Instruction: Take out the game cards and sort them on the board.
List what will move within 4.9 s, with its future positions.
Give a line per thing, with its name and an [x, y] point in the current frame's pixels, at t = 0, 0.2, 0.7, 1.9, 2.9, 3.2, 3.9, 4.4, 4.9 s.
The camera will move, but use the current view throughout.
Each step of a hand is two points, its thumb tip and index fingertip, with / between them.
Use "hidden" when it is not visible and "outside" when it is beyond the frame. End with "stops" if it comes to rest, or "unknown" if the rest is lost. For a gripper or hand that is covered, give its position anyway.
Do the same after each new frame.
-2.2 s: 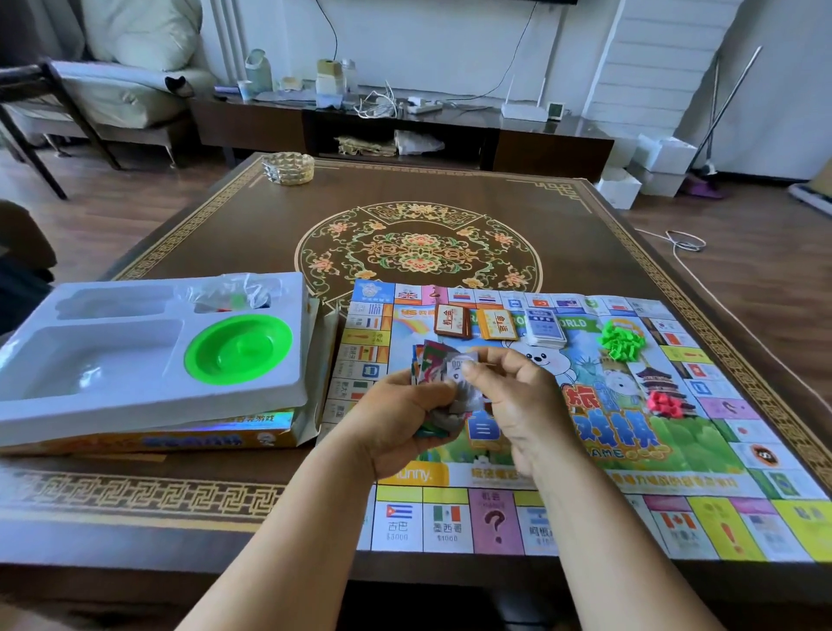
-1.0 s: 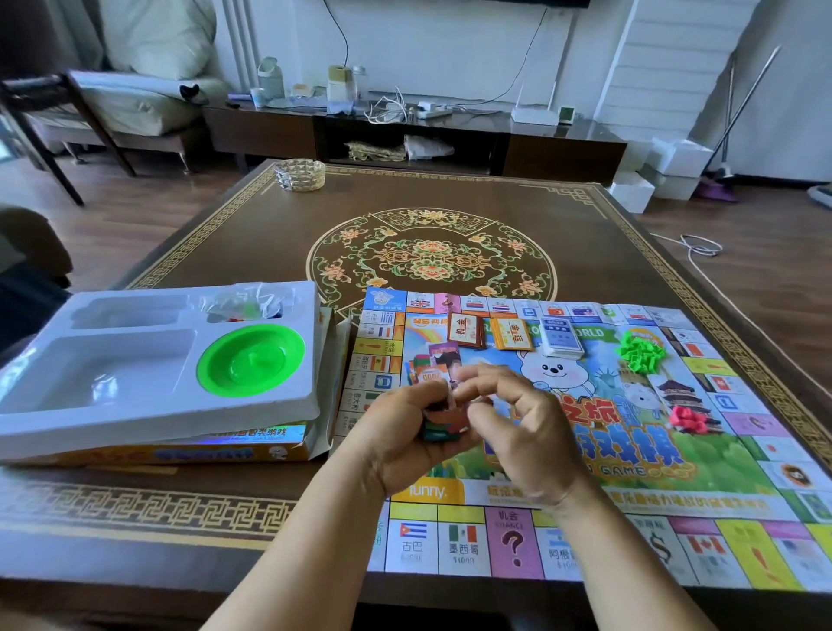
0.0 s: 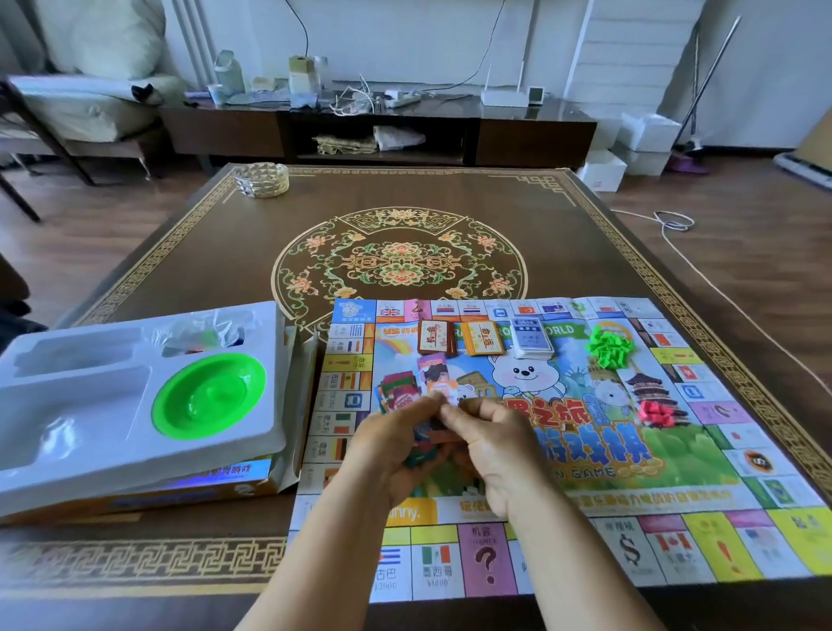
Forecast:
stack of character money cards: [402, 398] [396, 393] [385, 379] [443, 384] [487, 395] [495, 400] [489, 396] [484, 392] [447, 389]
orange character card: [445, 397] [447, 392] [436, 382] hidden [439, 383] stops
blue character card: hidden hidden hidden [483, 377] [538, 384] stops
pink character card: hidden hidden hidden hidden [516, 398] [530, 411] [582, 381] stops
purple character card: hidden hidden hidden hidden hidden hidden [517, 402] [513, 395] [512, 377]
left hand: [445, 394]/[447, 404] [434, 386]/[436, 396] [419, 373]/[414, 380] [481, 378]/[481, 390] [528, 407]/[516, 413] [532, 413]/[524, 419] [526, 402]/[506, 410] [523, 397]/[511, 402] [478, 403]/[470, 402]
right hand: [433, 406]/[436, 413] [438, 394]/[439, 403] [443, 367]/[452, 374] [477, 373]/[476, 402] [513, 402]/[519, 410] [532, 401]/[531, 407] [591, 372]/[592, 382] [526, 372]/[529, 385] [515, 372]/[518, 377]

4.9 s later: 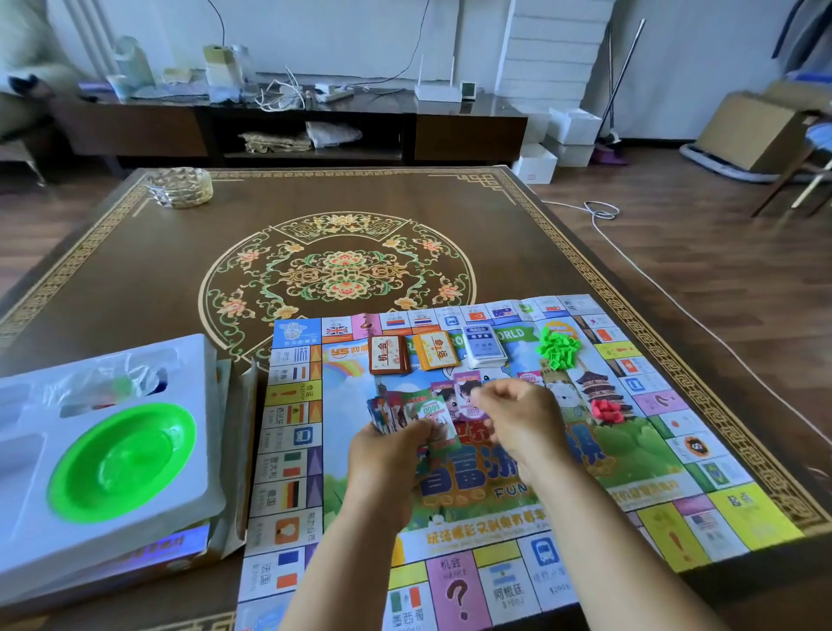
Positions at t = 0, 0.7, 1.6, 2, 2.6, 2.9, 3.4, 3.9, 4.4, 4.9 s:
stack of character money cards: [403, 415] [376, 424] [351, 454] [369, 451] [389, 444] [403, 437] [426, 420] [426, 415] [417, 413] [406, 412]
purple character card: [468, 393] [444, 401] [444, 401] [444, 401] [444, 401] [444, 401] hidden hidden hidden hidden
green character card: [433, 419] [421, 423] [430, 466] [428, 497] stops
pink character card: hidden hidden [365, 454] [403, 460] [436, 447] [445, 442] [530, 388] stops
blue character card: hidden hidden hidden hidden hidden hidden [445, 422] [453, 420] [467, 417] [504, 392]
left hand: [436, 427]/[428, 427] [414, 432]/[406, 433] [393, 471]/[382, 465] [401, 466]/[396, 459] [421, 456]/[422, 450] [432, 435]/[436, 436] [451, 414]/[456, 425] [456, 427]/[447, 424] [448, 417]/[450, 417] [437, 417]/[439, 419]
right hand: [471, 388]/[474, 393] [424, 428]/[435, 453] [428, 445]/[435, 466] [414, 436]/[422, 459] [440, 441]/[440, 451] [450, 433]/[446, 440] [540, 382]/[533, 385] [550, 382]/[549, 396] [459, 419]/[460, 424] [509, 383]/[512, 391]

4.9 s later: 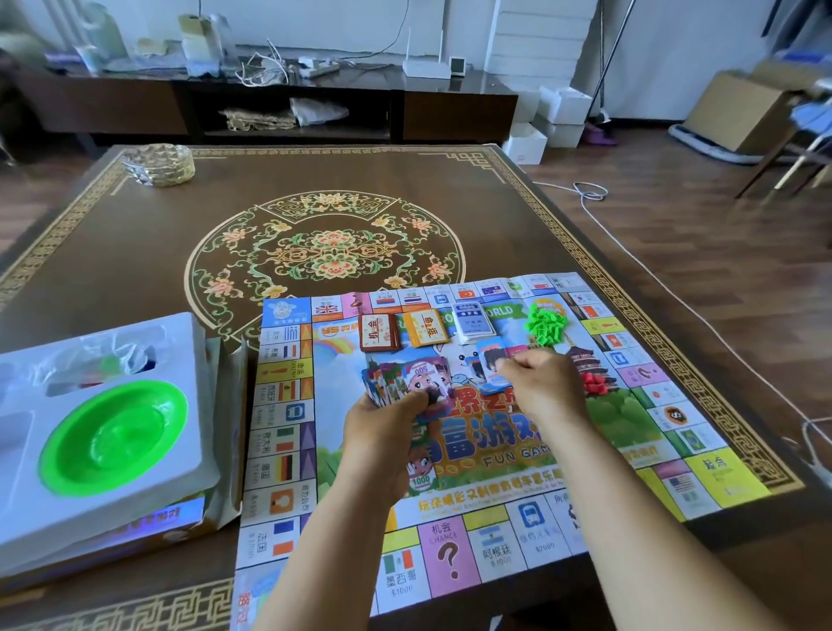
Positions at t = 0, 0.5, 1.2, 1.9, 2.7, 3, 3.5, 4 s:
stack of character money cards: [398, 386] [394, 385] [376, 390] [368, 388] [377, 395] [378, 396] [381, 395] [391, 386]
blue character card: [494, 367] hidden hidden [477, 367] [477, 367] [477, 367] [477, 367] hidden
purple character card: [430, 381] [426, 380] [451, 377] [430, 368] stops
blue character card: hidden hidden [404, 388] [406, 386] [432, 397] [432, 398] [433, 394] [476, 366]
left hand: [428, 391]/[430, 392] [431, 390]/[430, 390] [408, 401]/[399, 399] [410, 394]/[400, 393] [411, 405]/[406, 402] [412, 407]/[409, 404] [412, 408]/[409, 400] [419, 398]/[412, 393]
right hand: [498, 357]/[501, 365] [466, 352]/[483, 362] [448, 366]/[458, 383] [412, 369]/[414, 394] [437, 396]/[438, 401] [435, 400]/[434, 405] [440, 396]/[444, 406] [484, 361]/[493, 371]

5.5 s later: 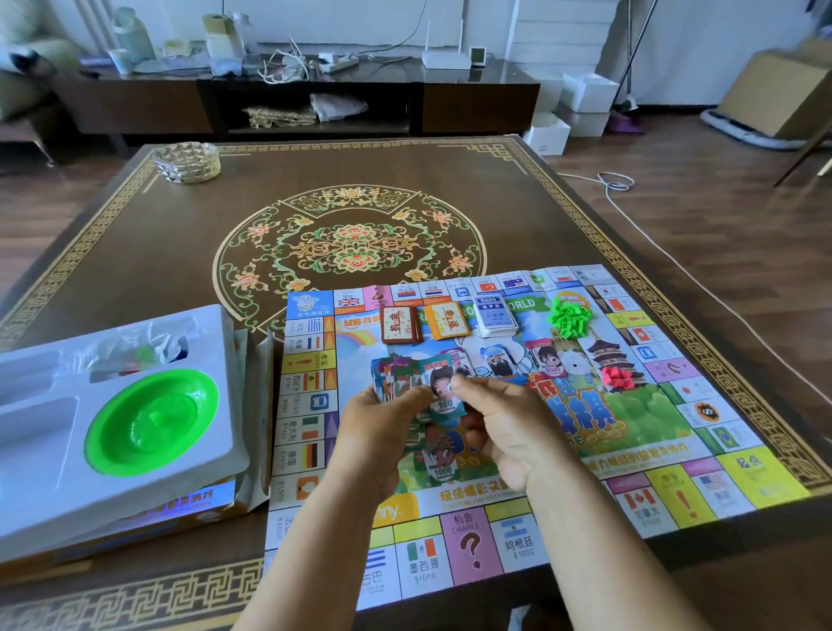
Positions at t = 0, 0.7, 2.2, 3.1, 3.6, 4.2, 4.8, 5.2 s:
stack of character money cards: [403, 381] [362, 389] [408, 388] [372, 381] [396, 386] [397, 384] [389, 380] [396, 379]
teal character card: [443, 385] [466, 398] hidden hidden hidden [494, 436] stops
green character card: hidden [380, 390] [458, 405] [435, 447] [438, 454] stops
purple character card: hidden hidden hidden [400, 371] [449, 381] [458, 375] [452, 369] [452, 365]
orange character card: hidden hidden hidden hidden [404, 389] [411, 403] [415, 393] [437, 383]
left hand: [432, 387]/[428, 387] [390, 391]/[382, 390] [445, 401]/[446, 398] [407, 380]/[405, 382] [439, 394]/[438, 392] [434, 388]/[429, 390] [423, 392]/[419, 386] [431, 392]/[432, 387]
right hand: [442, 380]/[449, 389] [464, 392]/[474, 403] [456, 401]/[459, 405] [433, 423]/[454, 449] [448, 383]/[446, 393] [468, 369]/[473, 380] [455, 349]/[469, 364] [442, 381]/[448, 392]

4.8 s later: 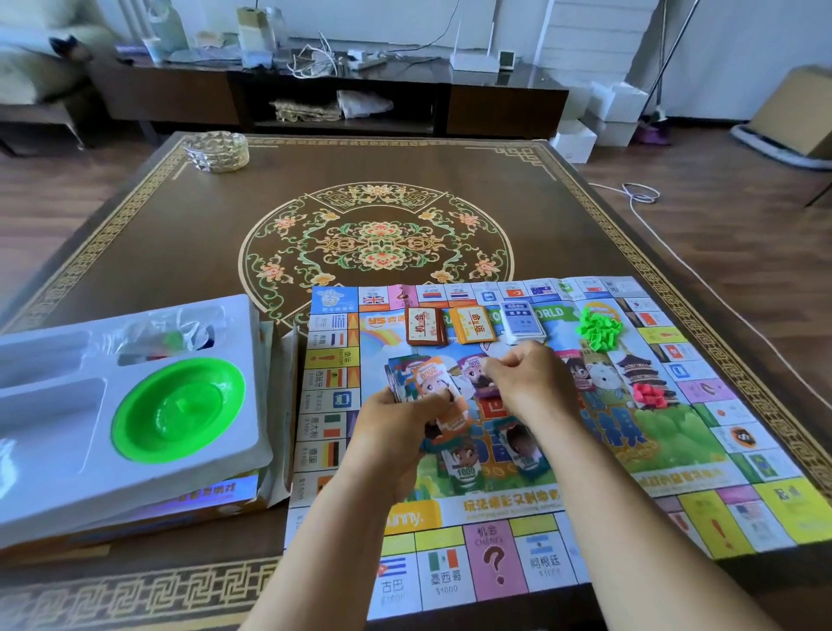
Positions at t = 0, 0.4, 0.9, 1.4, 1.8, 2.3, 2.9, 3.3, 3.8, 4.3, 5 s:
stack of character money cards: [416, 383] [424, 382] [417, 385] [414, 385] [388, 387] [403, 384] [421, 386] [420, 384] [442, 383] [413, 374] [399, 375]
orange character card: [442, 397] [466, 389] [474, 392] [462, 395] [441, 377] hidden hidden hidden hidden [452, 390] [452, 390]
teal character card: hidden hidden [430, 411] [430, 417] [414, 417] [423, 404] [468, 397] [468, 402] [507, 401] [497, 443] [460, 452]
left hand: [451, 397]/[447, 390] [460, 398]/[461, 392] [448, 388]/[448, 388] [448, 395]/[444, 390] [427, 389]/[422, 392] [437, 392]/[430, 391] [448, 409]/[451, 396] [454, 400]/[453, 397] [475, 403]/[472, 400] [445, 388]/[440, 385] [435, 388]/[429, 385]
right hand: [482, 355]/[496, 370] [471, 387]/[477, 398] [474, 398]/[481, 405] [465, 403]/[473, 411] [452, 371]/[455, 382] [433, 374]/[444, 396] [469, 394]/[474, 402] [472, 396]/[478, 407] [516, 401]/[523, 403] [505, 431]/[510, 443] [482, 433]/[497, 443]

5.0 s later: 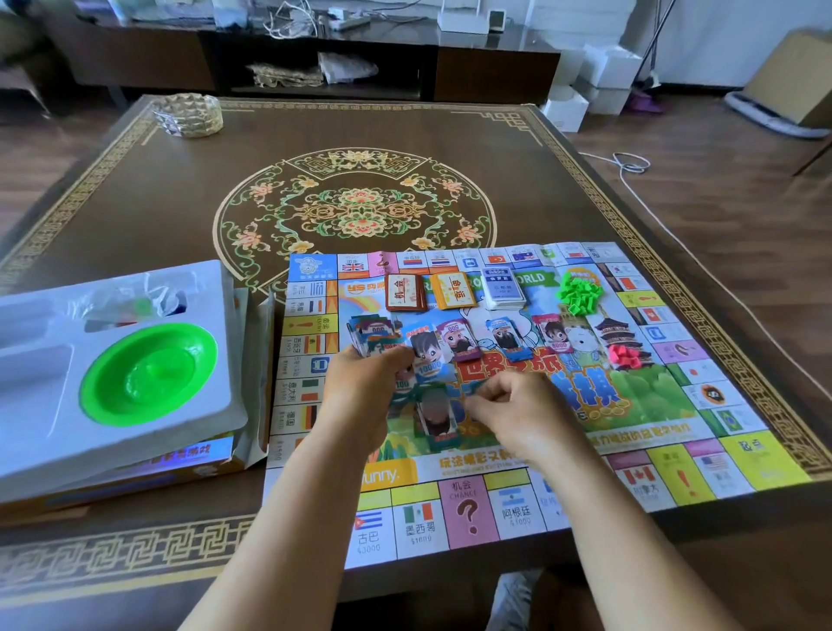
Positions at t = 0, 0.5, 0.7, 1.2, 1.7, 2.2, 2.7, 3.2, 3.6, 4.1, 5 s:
stack of character money cards: [376, 338] [368, 337] [363, 338] [368, 338] [388, 343] [424, 342] [417, 341] [403, 339] [407, 343] [411, 347] [420, 349]
teal character card: [437, 412] [435, 411] [436, 410] [496, 392] [490, 403] [489, 401] [489, 401] hidden hidden hidden hidden
teal character card: hidden hidden hidden hidden hidden [451, 376] [458, 345] [503, 385] [500, 410] stops
teal character card: hidden hidden hidden hidden hidden hidden hidden [433, 374] [450, 378] [459, 384] [468, 383]
left hand: [412, 351]/[406, 348] [407, 353]/[400, 347] [401, 353]/[393, 347] [407, 352]/[398, 349] [426, 362]/[419, 356] [453, 355]/[452, 352] [458, 351]/[450, 351] [423, 369]/[429, 354] [449, 358]/[444, 358] [443, 378]/[448, 369] [453, 375]/[449, 367]
right hand: [458, 393]/[473, 403] [430, 402]/[457, 397] [439, 400]/[451, 404] [502, 383]/[503, 399] [496, 381]/[518, 402] [525, 328]/[521, 341] [482, 320]/[493, 340] [495, 377]/[509, 389] [481, 356]/[491, 379] [486, 385]/[507, 405] [478, 361]/[487, 382]

